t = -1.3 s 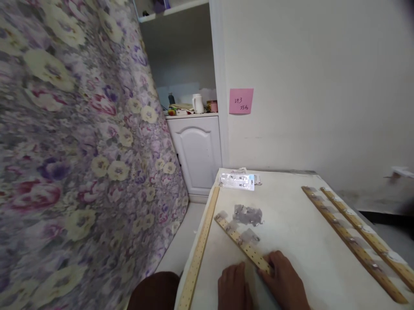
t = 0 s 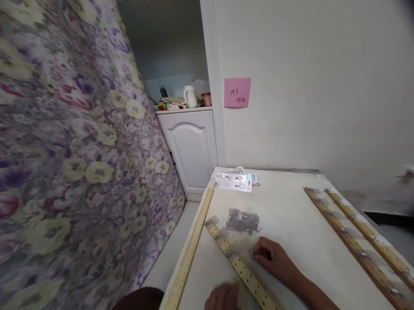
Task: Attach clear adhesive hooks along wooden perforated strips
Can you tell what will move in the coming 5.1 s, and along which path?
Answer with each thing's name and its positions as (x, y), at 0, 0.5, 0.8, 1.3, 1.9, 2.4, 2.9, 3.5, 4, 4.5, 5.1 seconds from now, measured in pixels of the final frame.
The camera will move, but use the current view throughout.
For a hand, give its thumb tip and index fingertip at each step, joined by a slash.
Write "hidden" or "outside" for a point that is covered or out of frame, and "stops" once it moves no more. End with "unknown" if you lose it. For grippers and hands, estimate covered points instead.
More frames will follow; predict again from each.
clear adhesive hook: (253, 253) (252, 271) (255, 272) (251, 277) (251, 274) stops
right hand: (258, 256)/(258, 258) (258, 274)/(261, 276) (261, 261)/(263, 266) (258, 269)/(258, 269) (258, 268)/(254, 261) (258, 267)/(253, 261) (257, 265)/(252, 259) (254, 268)/(252, 263) (255, 269)/(252, 263) (252, 271)/(251, 264) (252, 272)/(251, 262)

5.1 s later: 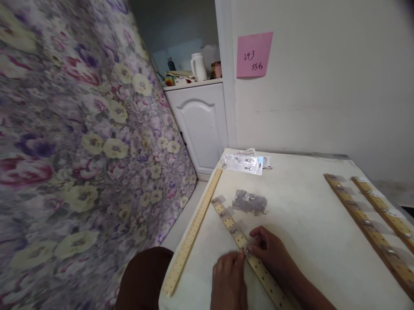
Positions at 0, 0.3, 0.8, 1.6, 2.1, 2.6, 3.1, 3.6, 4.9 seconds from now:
clear adhesive hook: hidden hidden (264, 213) (269, 245) (273, 289) (270, 284) (270, 274) stops
left hand: (238, 281)/(246, 253) (237, 279)/(245, 252) (238, 275)/(242, 251) (254, 286)/(255, 271) (279, 298)/(275, 285) (274, 295)/(266, 289) (262, 292)/(262, 285) (259, 296)/(263, 282) (256, 298)/(267, 282)
right hand: (252, 248)/(252, 239) (252, 249)/(251, 239) (269, 220)/(268, 219) (273, 253)/(275, 259) (280, 296)/(279, 300) (279, 282)/(277, 273) (273, 265)/(271, 266) (271, 262)/(269, 264) (271, 266)/(271, 265)

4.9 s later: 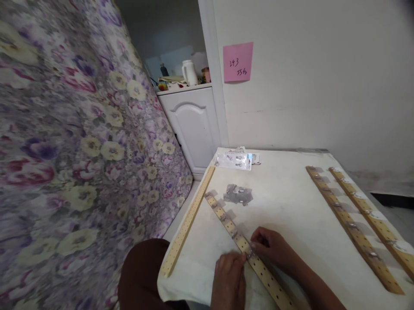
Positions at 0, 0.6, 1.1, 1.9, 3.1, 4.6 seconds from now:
clear adhesive hook: hidden hidden hidden hidden (261, 235) (271, 275)
left hand: (240, 272)/(249, 257) (241, 271)/(250, 258) (239, 269)/(249, 259) (236, 215)/(241, 211) (256, 240)/(261, 246) (258, 291)/(263, 296)
right hand: (255, 246)/(255, 246) (253, 252)/(253, 242) (252, 252)/(253, 241) (262, 227)/(264, 230) (270, 229)/(264, 226) (276, 269)/(266, 259)

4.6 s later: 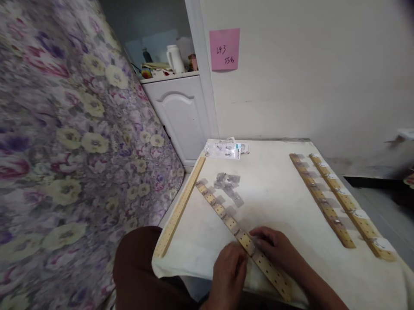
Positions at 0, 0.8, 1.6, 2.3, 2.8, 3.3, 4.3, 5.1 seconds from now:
left hand: (243, 260)/(247, 264) (241, 266)/(252, 252) (243, 268)/(252, 254) (244, 267)/(254, 255) (244, 265)/(254, 257) (240, 266)/(251, 254) (246, 252)/(251, 252) (247, 254)/(252, 256)

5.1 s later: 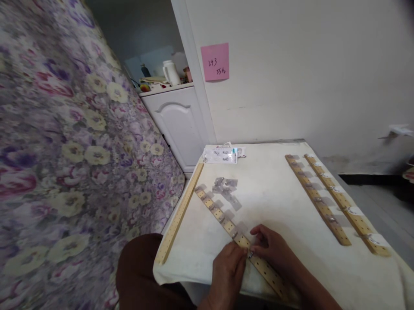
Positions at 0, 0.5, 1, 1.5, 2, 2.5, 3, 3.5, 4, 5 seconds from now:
clear adhesive hook: (235, 204) (235, 204) (235, 204) (236, 202) (253, 207) (270, 234) (268, 247) (268, 252) (276, 272) (276, 273)
left hand: (245, 257)/(250, 259) (244, 256)/(250, 256) (234, 228)/(237, 228) (233, 200)/(231, 200) (247, 207)/(248, 212) (263, 241)/(270, 248) (261, 246)/(263, 249) (265, 253)/(266, 253) (254, 279)/(257, 285) (257, 298)/(270, 284)
right hand: (254, 249)/(252, 237) (255, 249)/(253, 240) (260, 234)/(258, 233) (262, 234)/(261, 233) (276, 222)/(270, 225) (277, 236)/(275, 234) (272, 243)/(273, 243) (271, 247)/(270, 242) (276, 265)/(278, 263) (278, 267)/(273, 259)

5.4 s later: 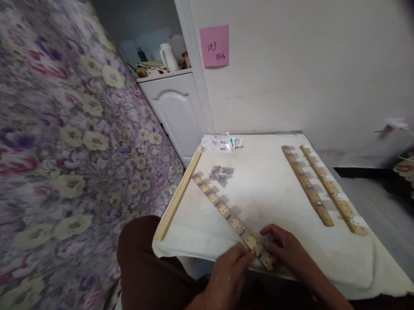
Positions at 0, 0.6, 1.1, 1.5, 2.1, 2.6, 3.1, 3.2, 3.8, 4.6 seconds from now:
left hand: (242, 268)/(259, 254) (240, 268)/(258, 254) (240, 268)/(258, 254) (240, 268)/(258, 253) (241, 268)/(258, 254) (248, 268)/(259, 254) (249, 267)/(259, 255) (248, 267)/(260, 255) (252, 254)/(256, 256) (253, 252)/(253, 261)

